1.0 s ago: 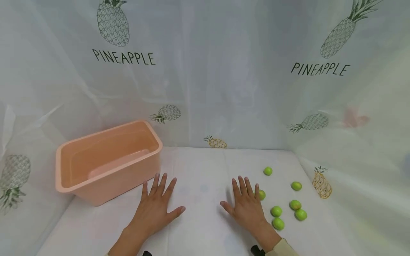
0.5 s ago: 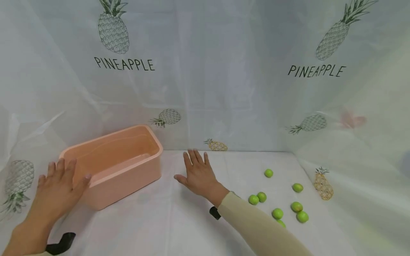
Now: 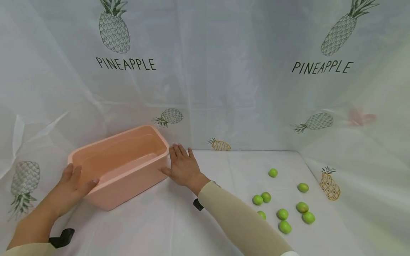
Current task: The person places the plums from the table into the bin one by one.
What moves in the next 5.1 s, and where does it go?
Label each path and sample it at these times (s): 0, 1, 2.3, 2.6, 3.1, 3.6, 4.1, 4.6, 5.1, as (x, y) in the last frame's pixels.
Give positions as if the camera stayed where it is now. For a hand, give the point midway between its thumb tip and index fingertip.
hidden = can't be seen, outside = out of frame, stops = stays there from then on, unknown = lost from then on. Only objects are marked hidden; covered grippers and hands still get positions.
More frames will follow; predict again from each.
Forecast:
peach plastic bin: (120, 166) (156, 169) (172, 178) (182, 184) (193, 194) stops
left hand: (81, 173) (125, 153) (153, 166) (162, 180) (172, 190) (172, 174) stops
right hand: (164, 158) (189, 152) (209, 146) (211, 148) (214, 153) (216, 152) (222, 153) (264, 181) (293, 212)

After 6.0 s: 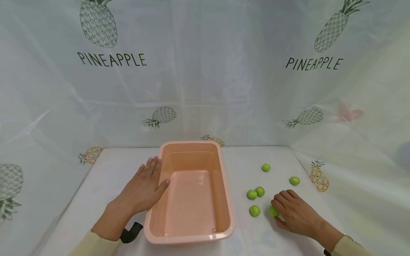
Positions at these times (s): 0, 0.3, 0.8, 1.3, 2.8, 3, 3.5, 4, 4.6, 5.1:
green plum: (274, 211) (264, 191) (239, 158) (195, 165) (185, 194) stops
right hand: (277, 214) (268, 194) (243, 160) (198, 167) (189, 181) (190, 179) (220, 164) (265, 187) (279, 213) (278, 206)

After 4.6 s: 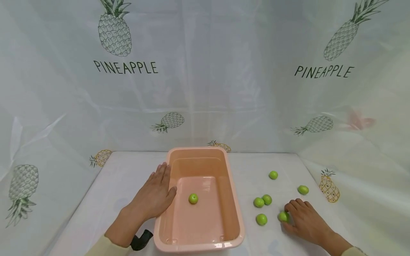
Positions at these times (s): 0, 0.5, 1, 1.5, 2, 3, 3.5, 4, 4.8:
green plum: (283, 217) (282, 209) (269, 183) (236, 162) (204, 168) (198, 170) (196, 189) stops
right hand: (287, 222) (286, 214) (273, 187) (240, 166) (208, 171) (202, 174) (202, 172) (204, 171) (241, 171)

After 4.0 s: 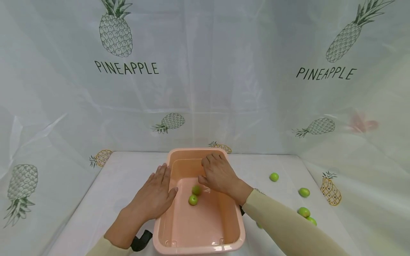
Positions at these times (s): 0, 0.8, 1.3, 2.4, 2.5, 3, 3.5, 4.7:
green plum: (262, 223) (262, 223) (262, 223) (260, 221) (259, 221) (253, 191) (223, 169) (206, 180)
right hand: (204, 172) (241, 172) (258, 206) (261, 226) (261, 225) (256, 195) (226, 173) (208, 185)

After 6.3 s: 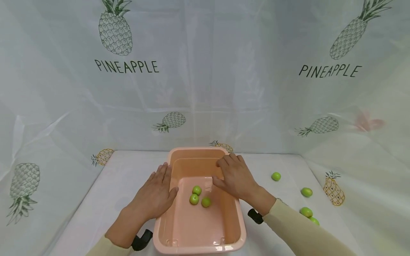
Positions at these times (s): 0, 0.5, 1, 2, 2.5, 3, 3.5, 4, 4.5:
green plum: (276, 176) hidden hidden (276, 176) (269, 166) (254, 157) (226, 151) (205, 166) (206, 168)
right hand: (218, 172) (251, 158) (278, 171) (282, 177) (276, 168) (260, 160) (229, 155) (208, 168) (210, 171)

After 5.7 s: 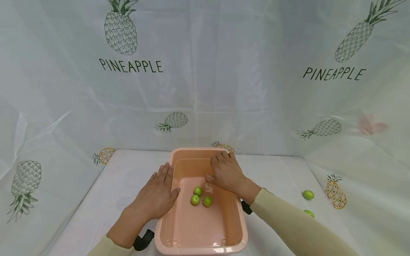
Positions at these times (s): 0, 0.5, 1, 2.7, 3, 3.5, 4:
green plum: hidden hidden hidden (273, 200) (275, 192) (266, 183) (254, 175)
right hand: (213, 173) (216, 169) (237, 160) (282, 200) (283, 195) (275, 186) (262, 178)

